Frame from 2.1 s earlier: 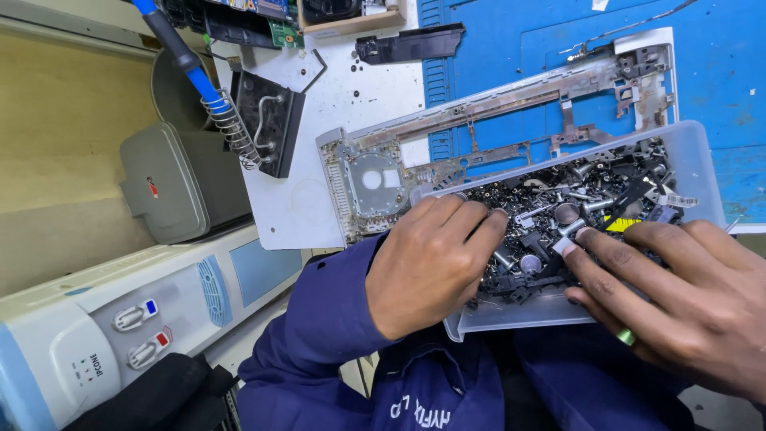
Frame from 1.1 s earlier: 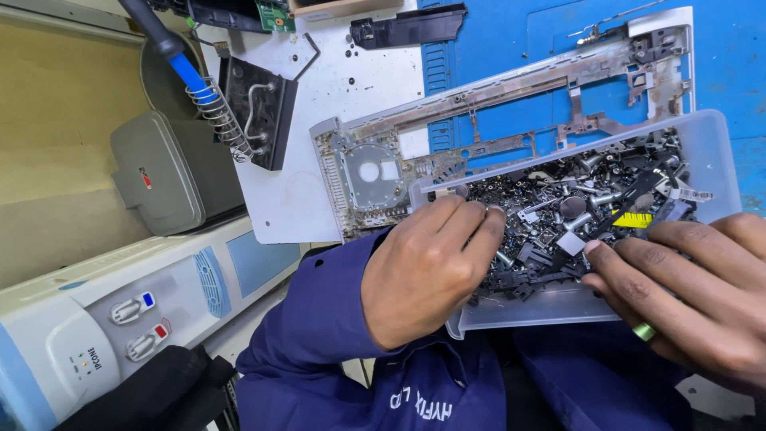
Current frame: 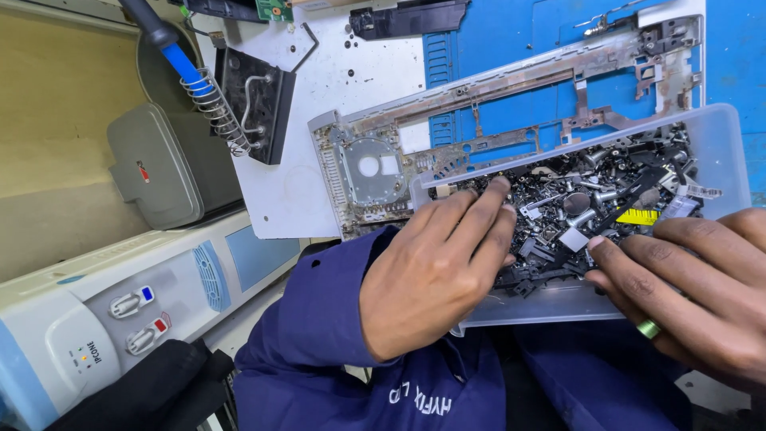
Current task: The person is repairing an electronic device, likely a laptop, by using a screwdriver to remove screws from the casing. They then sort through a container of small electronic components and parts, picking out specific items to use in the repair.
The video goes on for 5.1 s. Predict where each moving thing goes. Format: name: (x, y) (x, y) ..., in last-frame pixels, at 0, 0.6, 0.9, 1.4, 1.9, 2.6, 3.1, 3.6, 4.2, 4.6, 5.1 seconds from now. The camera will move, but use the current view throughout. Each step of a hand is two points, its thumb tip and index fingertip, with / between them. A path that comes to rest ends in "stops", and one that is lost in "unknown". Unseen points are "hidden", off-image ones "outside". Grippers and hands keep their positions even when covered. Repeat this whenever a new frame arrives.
clear plastic container of screws and parts: (584, 218) (572, 234) (562, 241) (501, 241) (487, 209) (488, 209) (485, 205) (491, 208) (488, 210) (489, 209) (477, 207)
green precision screwdriver: (649, 328) (663, 331) (701, 351) (636, 269) (600, 251) (579, 244) (584, 246) (583, 243) (577, 245) (565, 246) hidden
left hand: (510, 244)/(505, 210) (515, 275)/(514, 232) (533, 332)/(524, 293) (471, 318)/(472, 302) (447, 307)/(467, 275) (453, 306)/(465, 277) (448, 300)/(463, 274) (450, 307)/(468, 274) (449, 301)/(465, 272) (447, 303)/(466, 275) (446, 293)/(454, 271)
right hand: (597, 289)/(596, 244) (614, 282)/(616, 248) (638, 294)/(641, 257) (649, 240)/(542, 198) (642, 238)/(521, 183) (609, 232)/(514, 180) (610, 240)/(522, 186) (593, 231)/(531, 183) (592, 233)/(523, 190) (578, 226)/(512, 195) (501, 198)/(508, 189)

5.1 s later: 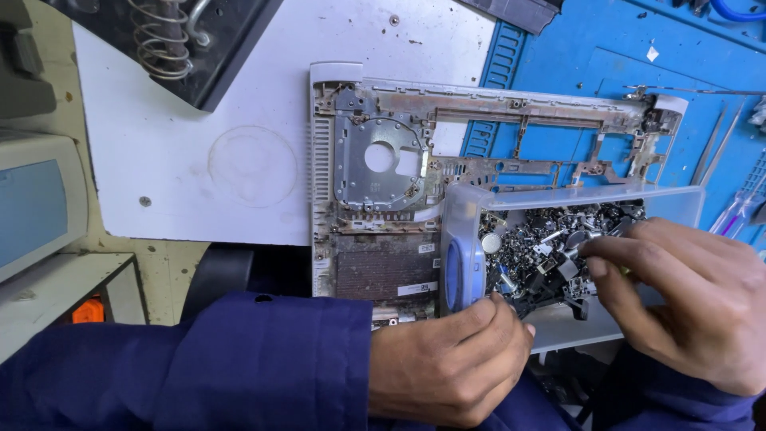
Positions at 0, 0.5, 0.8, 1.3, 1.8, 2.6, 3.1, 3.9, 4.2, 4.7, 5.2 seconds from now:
clear plastic container of screws and parts: (569, 266) (571, 265) (570, 265) (569, 266) (565, 265) (586, 265) (588, 264) (594, 264) (591, 262) (585, 259) (584, 261)
green precision screwdriver: hidden hidden hidden hidden hidden hidden hidden hidden hidden (557, 259) (561, 275)
left hand: (530, 357)/(524, 328) (531, 359)/(527, 329) (529, 362)/(528, 328) (527, 364)/(528, 329) (526, 359)/(523, 328) (532, 369)/(535, 334) (534, 368)/(535, 336) (542, 358)/(543, 333) stops
right hand: (593, 260)/(589, 250) (573, 264)/(543, 214) (574, 270)/(540, 227) (580, 276)/(537, 235) (578, 271)/(540, 235) (549, 297)/(505, 254) (541, 293)/(501, 240) (533, 303)/(494, 250) (538, 295)/(497, 244) (547, 281)/(516, 241) (536, 289)/(513, 253)

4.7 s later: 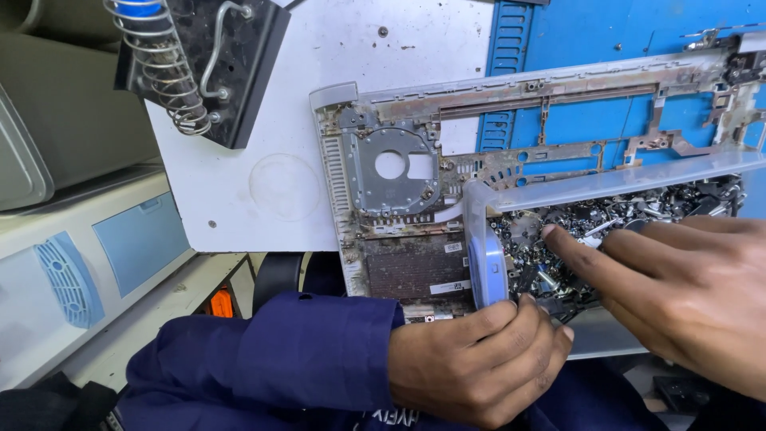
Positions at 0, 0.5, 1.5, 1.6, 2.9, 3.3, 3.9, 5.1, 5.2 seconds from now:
clear plastic container of screws and parts: (622, 251) (621, 254) (614, 250) (615, 250) (611, 252) (605, 252) (606, 252) (615, 252) (617, 253)
green precision screwdriver: (602, 249) (612, 268) hidden hidden hidden hidden hidden hidden hidden
right hand: (591, 275)/(548, 230) (581, 284)/(550, 244) (574, 272)/(533, 231) (571, 271)/(523, 223) (568, 270)/(523, 220) (569, 265)/(517, 215) (569, 270)/(515, 216) (581, 263)/(534, 211) (578, 272)/(530, 217)

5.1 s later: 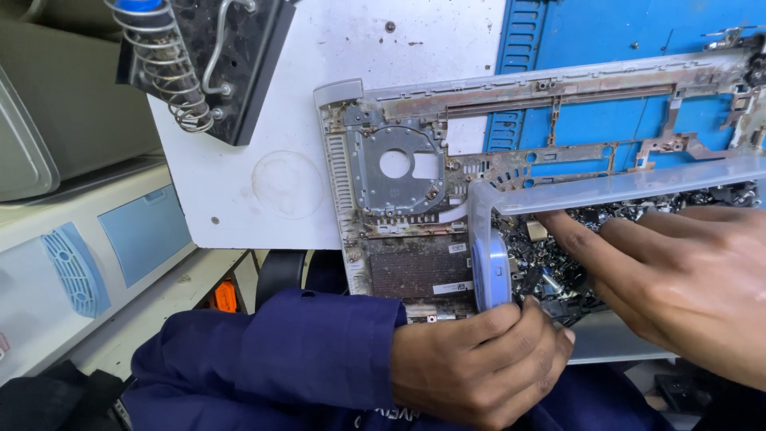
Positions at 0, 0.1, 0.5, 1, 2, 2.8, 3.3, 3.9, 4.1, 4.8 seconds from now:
clear plastic container of screws and parts: (628, 255) (630, 256) (633, 257) (635, 252) (629, 255) (646, 278) (639, 274) (658, 276) (654, 274) (646, 277)
green precision screwdriver: hidden hidden (593, 254) (579, 245) (662, 276) (651, 317) (639, 307) (621, 309) (621, 311) (629, 314)
left hand: (563, 364)/(566, 337) (560, 368)/(567, 338) (565, 367)/(570, 339) (576, 357)/(572, 334) (567, 366)/(568, 339) outside/(530, 316) (558, 428)/(534, 307) outside/(550, 324) outside/(541, 328) outside/(550, 317)
right hand: (590, 263)/(543, 209) (588, 273)/(539, 215) (585, 269)/(505, 214) (588, 260)/(491, 213) (627, 278)/(548, 227) (629, 326)/(593, 287) (623, 308)/(576, 279) (624, 332)/(573, 293) (616, 331)/(573, 294) (617, 314)/(566, 290)

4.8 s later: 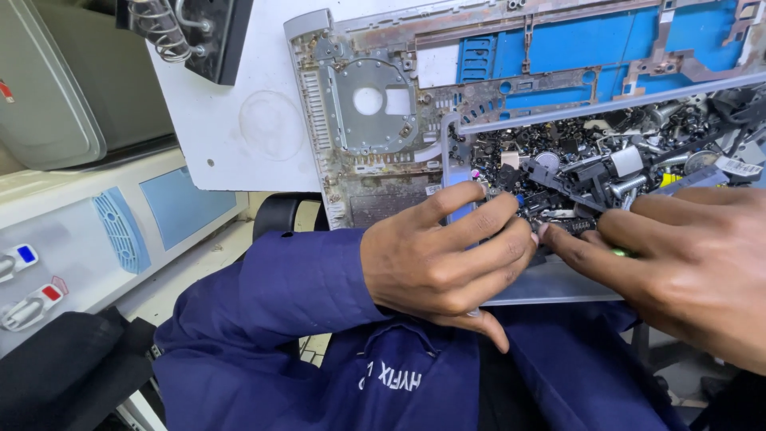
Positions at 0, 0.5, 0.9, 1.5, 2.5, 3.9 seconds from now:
clear plastic container of screws and parts: (620, 192) (625, 196) (639, 199) (626, 196) (622, 195) (622, 211)
green precision screwdriver: (620, 253) (635, 251) (646, 250) (659, 248) (604, 249) (670, 260)
left hand: (513, 365)/(521, 242) (509, 380)/(517, 241) (519, 396)/(527, 235) (505, 388)/(494, 242) (515, 209)/(504, 244) (544, 264)/(561, 243)

